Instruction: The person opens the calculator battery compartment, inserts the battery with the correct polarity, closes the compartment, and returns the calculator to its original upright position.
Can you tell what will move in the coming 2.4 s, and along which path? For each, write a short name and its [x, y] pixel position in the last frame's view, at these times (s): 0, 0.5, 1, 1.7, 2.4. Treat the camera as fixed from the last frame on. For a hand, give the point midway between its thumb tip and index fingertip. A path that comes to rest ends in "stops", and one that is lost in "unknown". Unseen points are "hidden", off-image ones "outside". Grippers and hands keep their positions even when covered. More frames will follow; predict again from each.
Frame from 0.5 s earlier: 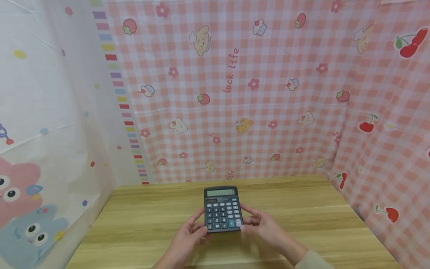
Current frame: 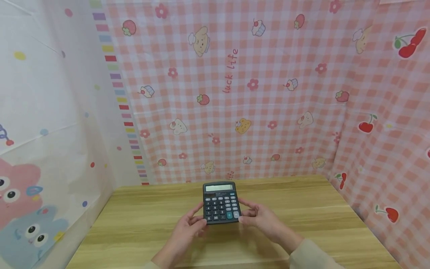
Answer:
black desktop calculator: [221, 203] [219, 195] [218, 190] stops
left hand: [204, 207] [203, 201] [202, 196] stops
right hand: [236, 205] [233, 198] [231, 194] [227, 194] [227, 196]

